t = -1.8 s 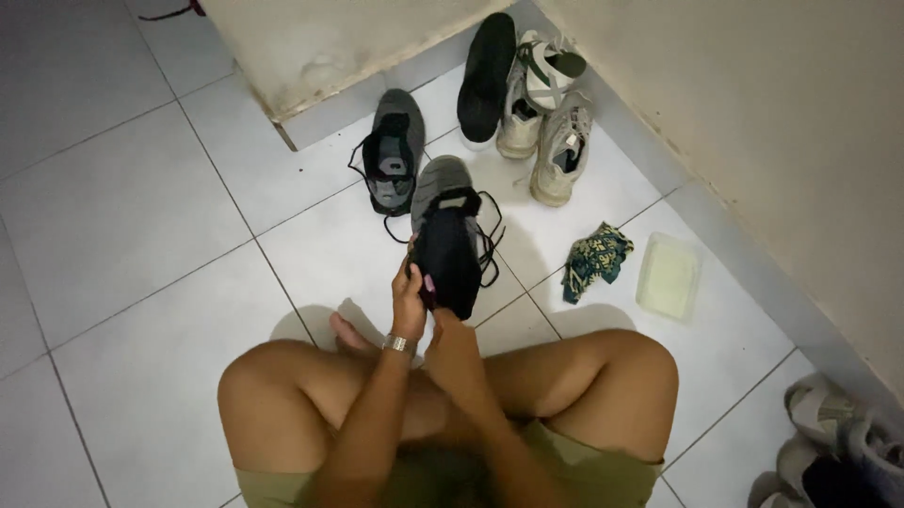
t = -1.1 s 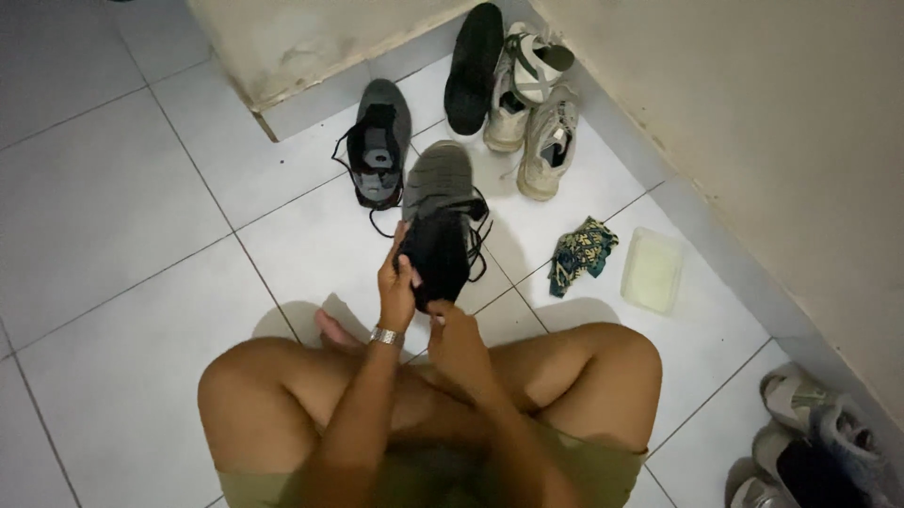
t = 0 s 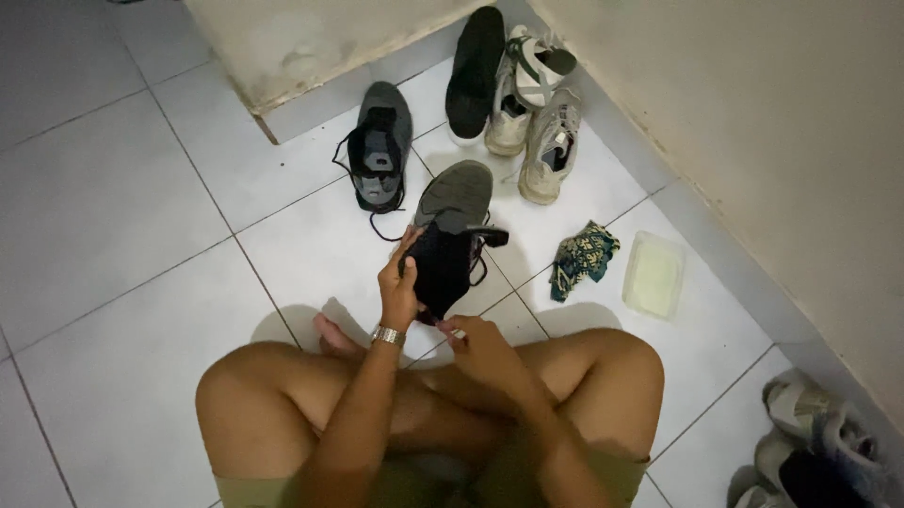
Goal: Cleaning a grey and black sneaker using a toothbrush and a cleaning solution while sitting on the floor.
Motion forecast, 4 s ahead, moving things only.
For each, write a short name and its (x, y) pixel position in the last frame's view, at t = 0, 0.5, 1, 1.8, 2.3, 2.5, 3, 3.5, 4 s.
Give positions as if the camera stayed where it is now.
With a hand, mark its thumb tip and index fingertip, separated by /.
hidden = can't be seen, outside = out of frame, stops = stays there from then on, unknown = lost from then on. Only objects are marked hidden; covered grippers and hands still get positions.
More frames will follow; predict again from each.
grey and black unlaced sneaker: (446, 240) (461, 248) (457, 252) (460, 241) (467, 248) (446, 243) (449, 248) stops
pink toothbrush: (444, 326) (446, 327) (453, 329) (459, 306) (456, 306) (454, 306) (449, 301) (459, 304) (456, 297)
left hand: (412, 254)/(421, 232) (423, 259)/(435, 238) (420, 260)/(431, 239) (439, 277)/(408, 275) (432, 288)/(408, 260) (419, 282)/(390, 254) stops
right hand: (453, 339)/(443, 331) (449, 329)/(442, 328) (466, 341)/(456, 338) (481, 332)/(464, 309) (477, 338)/(462, 318) (484, 329)/(465, 311) (470, 330)/(455, 308) (485, 331)/(467, 308) (470, 322)/(458, 302)

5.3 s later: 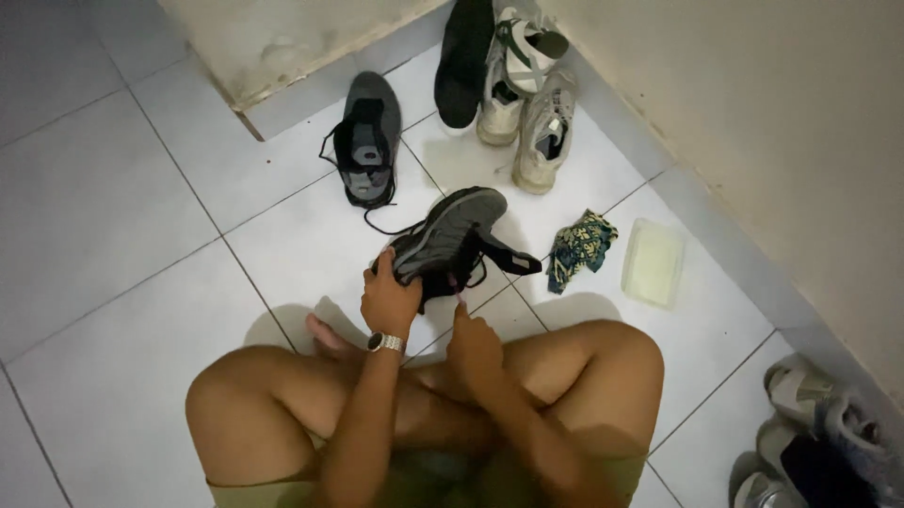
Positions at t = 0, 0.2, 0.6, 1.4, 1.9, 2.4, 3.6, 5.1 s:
grey and black unlaced sneaker: (446, 244) (448, 239) (449, 239) (448, 243) (451, 240) (449, 236) (453, 250) (453, 270)
left hand: (411, 275)/(389, 253) (412, 272)/(390, 249) (415, 268)/(392, 249) (413, 266)/(391, 253) (418, 264)/(395, 250) (417, 264)/(394, 253) (417, 273)/(397, 261) (431, 312)/(410, 276)
right hand: (463, 332)/(467, 306) (466, 302)/(470, 285) (462, 302)/(467, 286) (455, 305)/(467, 287) (458, 295)/(461, 294) (465, 275)/(470, 271) (455, 318)/(472, 294) (446, 295)/(454, 270)

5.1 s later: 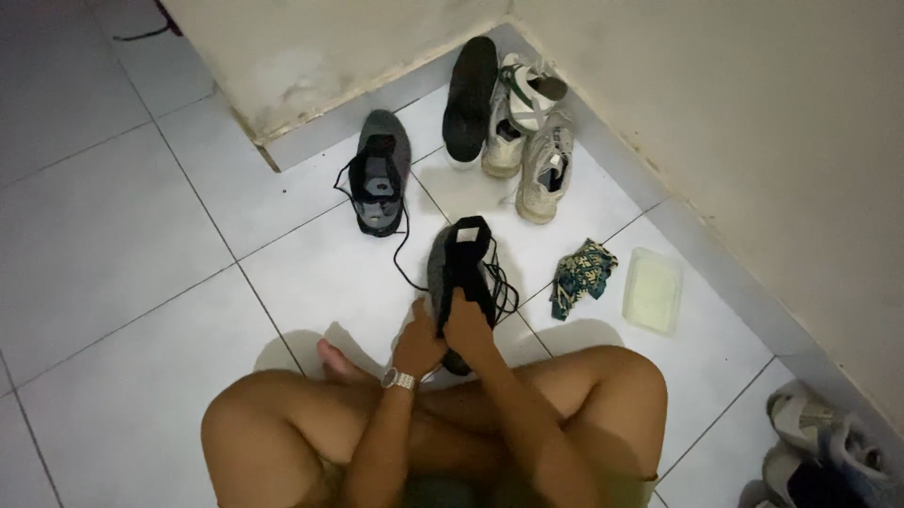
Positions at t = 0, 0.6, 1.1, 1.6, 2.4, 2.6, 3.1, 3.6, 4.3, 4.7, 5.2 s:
grey and black unlaced sneaker: (460, 292) (464, 294) (461, 295) (461, 293) (462, 291) (462, 287) (457, 294) (457, 291) (464, 296) (464, 299) (441, 298)
pink toothbrush: hidden hidden hidden hidden hidden hidden hidden hidden (461, 319) (449, 312) (435, 303)
left hand: (439, 333)/(418, 298) (453, 341)/(436, 287) (451, 334)/(430, 289) (454, 332)/(429, 290) (448, 334)/(433, 291) (449, 324)/(429, 288) (453, 327)/(431, 295) (452, 324)/(426, 293) (451, 307)/(429, 273) (453, 288)/(444, 248) (406, 300)/(412, 298)
right hand: (453, 317)/(461, 293) (458, 298)/(458, 305) (463, 297)/(462, 306) (465, 316)/(462, 330) (461, 317)/(459, 307) (457, 291)/(455, 296) (448, 298)/(445, 300) (455, 312)/(451, 313) (454, 327)/(452, 317) (458, 297)/(454, 285) (429, 304)/(426, 295)

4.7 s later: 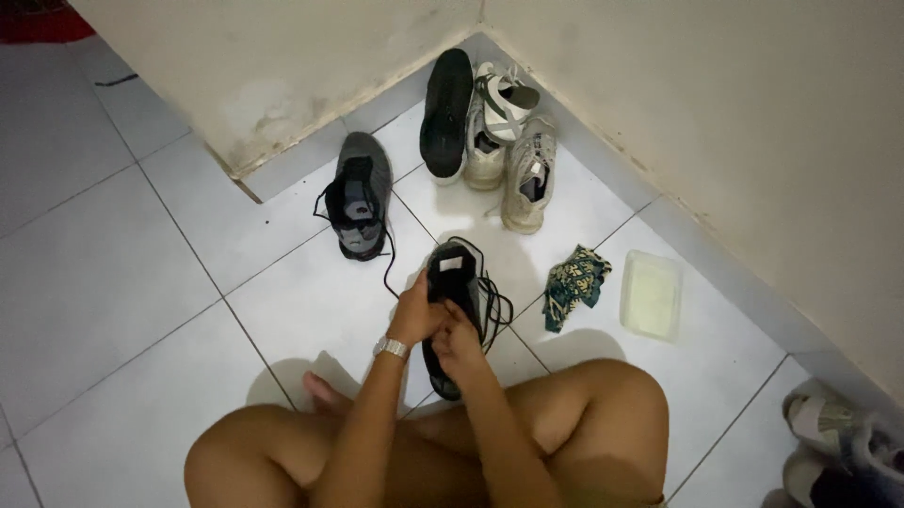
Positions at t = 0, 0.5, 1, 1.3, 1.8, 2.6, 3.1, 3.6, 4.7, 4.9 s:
grey and black unlaced sneaker: (453, 317) (433, 318) (425, 328) (425, 330) (432, 332) (441, 328) (444, 327) (453, 325) (407, 304) (409, 305)
pink toothbrush: (442, 331) (427, 323) (413, 345) (411, 348) hidden hidden hidden hidden (423, 345) (420, 332)
left hand: (441, 307)/(430, 267) (398, 322)/(404, 320) (372, 299)/(373, 304) (369, 304)/(367, 303) (380, 306)/(378, 300) (390, 307)/(388, 304) (391, 303)/(392, 302) (406, 300)/(410, 305) (388, 305)/(373, 289) (391, 306)/(363, 293)
right hand: (448, 316)/(445, 303) (420, 325)/(418, 316) (411, 342)/(403, 336) (399, 344)/(400, 342) (410, 349)/(409, 339) (431, 337)/(428, 340) (429, 341)/(434, 363) (438, 344)/(436, 334) (430, 363)/(421, 347) (435, 365)/(425, 334)

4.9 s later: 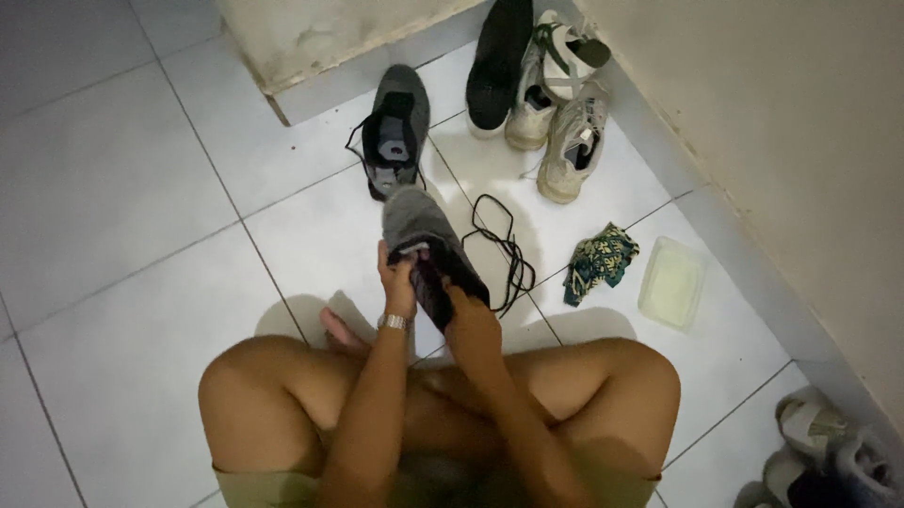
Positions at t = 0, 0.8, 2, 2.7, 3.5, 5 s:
grey and black unlaced sneaker: (431, 257) (446, 266) (440, 270) (459, 287) (459, 286) (426, 259)
pink toothbrush: (445, 285) hidden (477, 323) (475, 307) (469, 326) (478, 308)
left hand: (415, 255)/(385, 239) (403, 258)/(425, 245) (385, 245)/(418, 233) (406, 254)/(441, 247) (408, 253)/(440, 249) (373, 253)/(404, 233)
right hand: (456, 319)/(449, 288) (463, 284)/(452, 263) (504, 319)/(511, 325) (485, 280)/(480, 280) (474, 303)/(473, 302) (492, 337)/(492, 336)

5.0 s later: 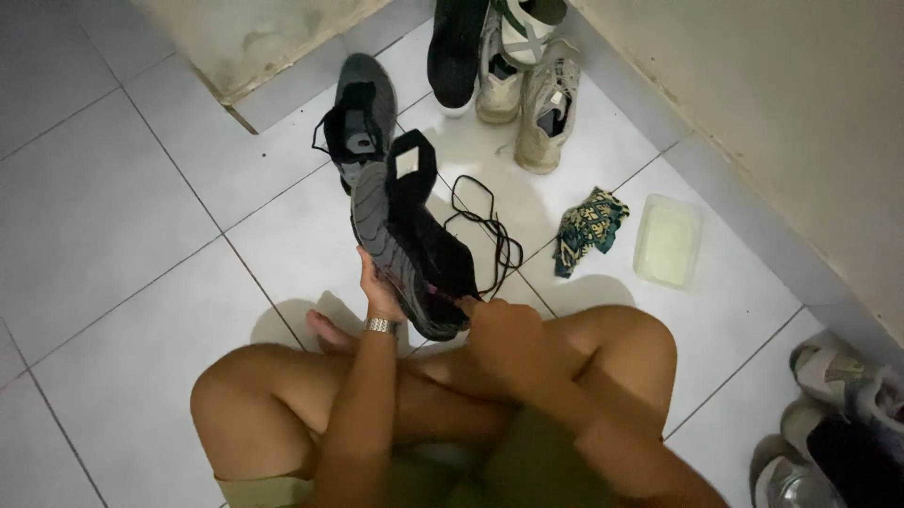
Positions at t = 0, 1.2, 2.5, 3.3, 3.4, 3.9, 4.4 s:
grey and black unlaced sneaker: (410, 251) (380, 249) (387, 242) (424, 264) stops
pink toothbrush: (455, 299) (514, 239) (628, 229) (613, 269) stops
green patterned cloth: (589, 229) (589, 229) (589, 229) (508, 263) (449, 279) (406, 222) (418, 248)
left hand: (355, 252)/(385, 228) (329, 248)/(350, 228) (348, 249)/(364, 220) (391, 240)/(383, 225) (388, 238)/(377, 223) (397, 242)/(390, 228) (391, 240)/(389, 222)
right hand: (478, 325)/(479, 324) (521, 250)/(523, 245) (603, 250)/(631, 212) (495, 264)/(509, 249) (450, 304)/(449, 294) (419, 250)/(394, 220) (420, 284)/(420, 247)

